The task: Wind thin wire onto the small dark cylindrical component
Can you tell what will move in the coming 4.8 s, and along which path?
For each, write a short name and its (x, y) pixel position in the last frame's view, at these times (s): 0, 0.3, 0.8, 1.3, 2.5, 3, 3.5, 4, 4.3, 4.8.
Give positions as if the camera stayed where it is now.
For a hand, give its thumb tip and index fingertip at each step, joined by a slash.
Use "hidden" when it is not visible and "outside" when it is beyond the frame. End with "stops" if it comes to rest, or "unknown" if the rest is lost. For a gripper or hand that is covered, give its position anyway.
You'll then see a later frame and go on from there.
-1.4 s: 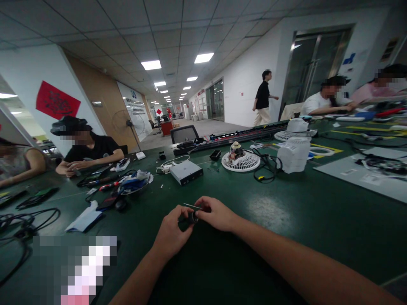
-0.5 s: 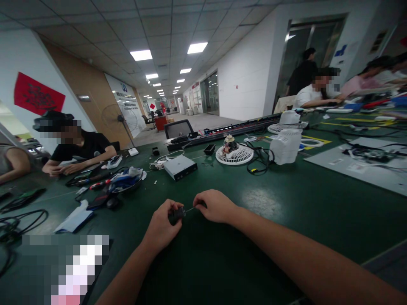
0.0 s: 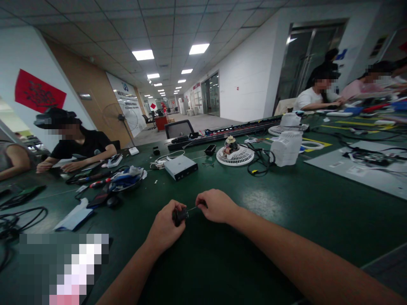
small thin screwdriver: (199, 205) (200, 205) (201, 189) (194, 201) (193, 198) (197, 201) (198, 206) (203, 189) (186, 197) (197, 195)
small round end cap: hidden (188, 215) (193, 217) hidden (185, 207) (183, 210) (187, 215) (186, 204) (190, 205) (197, 207)
left hand: (182, 221)/(182, 214) (183, 221)/(183, 215) (177, 215)/(177, 208) (179, 215)/(178, 205) (184, 213)/(180, 207) (181, 216)/(179, 210) (184, 219)/(182, 211) (181, 214)/(179, 207) (178, 213)/(176, 208) (182, 217)/(181, 210)
right hand: (201, 207)/(197, 207) (201, 208)/(197, 209) (198, 202)/(199, 195) (192, 208)/(189, 207) (195, 200)/(191, 197) (199, 204)/(194, 204) (199, 207)/(196, 208) (200, 193)/(204, 197) (187, 208)/(188, 203) (197, 212)/(197, 206)

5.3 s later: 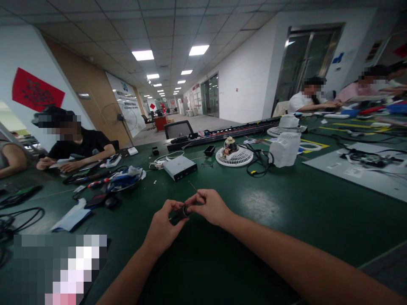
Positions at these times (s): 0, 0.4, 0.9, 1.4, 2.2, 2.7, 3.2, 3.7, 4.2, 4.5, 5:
small dark cylindrical component: (179, 214) (180, 215) (181, 217) (180, 211) (177, 216) (176, 216) (178, 216) (177, 218) (163, 204) (169, 206) (183, 215)
small thin screwdriver: (198, 194) (198, 196) (195, 199) (193, 197) (195, 203) (196, 204) (196, 208) (196, 212) (188, 213) (193, 203) (193, 198)
small round end cap: (186, 211) (189, 213) (187, 213) (185, 209) (183, 214) (183, 214) (184, 215) (190, 224) (190, 218) (190, 214) (189, 209)
left hand: (186, 218)/(182, 208) (184, 219)/(180, 213) (186, 219)/(180, 215) (183, 215)/(178, 213) (181, 221)/(180, 215) (180, 219)/(179, 214) (180, 221)/(181, 213) (180, 220)/(181, 213) (168, 201)/(163, 195) (175, 207)/(167, 196) (189, 220)/(180, 203)
right hand: (189, 210)/(203, 203) (190, 212)/(202, 206) (189, 211)/(202, 209) (192, 203)/(194, 204) (197, 205)/(195, 205) (198, 204)/(196, 204) (198, 210)/(197, 210) (197, 214)/(196, 213) (185, 237)/(189, 221) (189, 207)/(192, 214) (189, 205)/(190, 203)

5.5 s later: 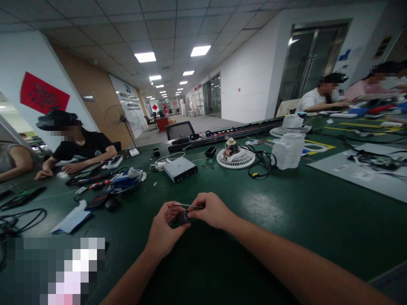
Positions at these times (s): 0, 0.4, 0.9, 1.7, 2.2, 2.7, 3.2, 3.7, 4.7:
small thin screwdriver: (191, 207) (194, 204) (196, 199) (197, 208) (197, 211) (198, 210) (197, 209) (198, 209) (192, 205)
left hand: (189, 224)/(181, 206) (191, 224)/(186, 213) (181, 220)/(178, 211) (180, 220)/(180, 211) (179, 221)/(181, 211) (180, 221)/(182, 210) (180, 222)/(182, 209) (182, 221)/(185, 210) (180, 219)/(179, 202)
right hand: (189, 217)/(189, 212) (190, 220)/(191, 215) (197, 202)/(196, 202) (198, 210)/(195, 209) (198, 215)/(195, 214) (199, 213)/(196, 213) (198, 210)/(194, 211) (200, 208)/(197, 210) (191, 211)/(193, 209)

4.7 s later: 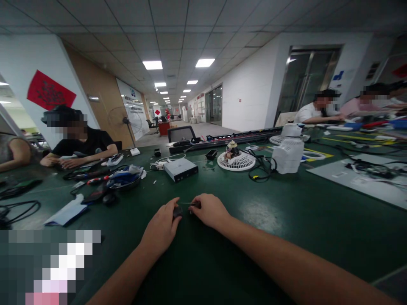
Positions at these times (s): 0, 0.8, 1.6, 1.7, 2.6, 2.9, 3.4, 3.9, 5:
small thin screwdriver: (192, 203) (191, 208) (191, 209) (195, 211) (198, 202) (199, 203) (199, 209) (199, 208) (194, 199)
left hand: (179, 216)/(179, 200) (183, 222)/(182, 202) (186, 223)/(185, 204) (186, 224)/(185, 205) (182, 216)/(180, 202) (184, 222)/(184, 206) (183, 222)/(183, 205) (183, 222)/(184, 206) (181, 216)/(183, 203)
right hand: (190, 208)/(192, 207) (190, 212)/(189, 210) (189, 215)/(191, 213) (190, 216)/(191, 213) (200, 203)/(197, 204) (200, 205)/(198, 205) (200, 210)/(198, 211) (199, 210)/(197, 210) (191, 205)/(190, 202)

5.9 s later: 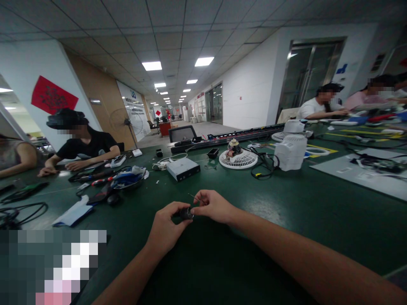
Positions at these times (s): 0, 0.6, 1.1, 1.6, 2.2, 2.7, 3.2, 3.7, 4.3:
small thin screwdriver: (198, 199) (200, 203) (199, 208) (199, 195) (196, 202) (193, 207) (193, 202) (201, 201) (199, 208)
small round end cap: (191, 213) (186, 211) (186, 212) (194, 211) hidden hidden (190, 217) (182, 209) (187, 214)
left hand: (189, 220)/(191, 208) (184, 217)/(184, 208) (183, 218)/(186, 209) (182, 217)/(184, 207) (191, 223)/(191, 210) (191, 220)/(186, 211) (191, 225)/(183, 217) (183, 216)/(178, 205) (187, 220)/(185, 209)
right hand: (192, 212)/(194, 204) (201, 205)/(197, 205) (200, 210)/(198, 211) (196, 203)/(197, 202) (192, 213)/(190, 208) (192, 211)/(190, 210) (189, 219)/(192, 209) (203, 203)/(199, 203) (201, 210)/(195, 209)

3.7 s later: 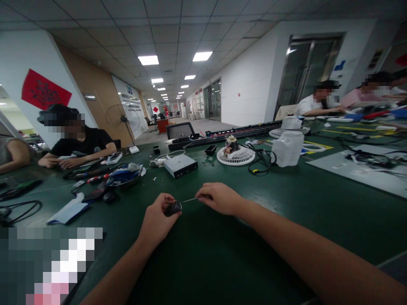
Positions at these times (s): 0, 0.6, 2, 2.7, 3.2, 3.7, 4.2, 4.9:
small dark cylindrical component: (173, 208) (177, 212) (181, 210) (181, 218) stops
small thin screwdriver: (198, 197) (197, 204) (201, 186) (197, 198) (193, 199) (191, 203) (191, 204) (197, 195)
small round end cap: (179, 206) (184, 210) (188, 206) (189, 214) hidden hidden hidden hidden
left hand: (180, 212)/(175, 201) (184, 217)/(182, 206) (186, 216)/(186, 203) (188, 221)/(190, 213) (185, 219)/(186, 210) stops
right hand: (200, 199)/(196, 199) (198, 206)/(192, 206) (190, 206)/(205, 198) (193, 215)/(206, 205) (190, 213)/(203, 210) (193, 210)/(198, 211) (192, 210)/(196, 212) (191, 211)/(205, 205)

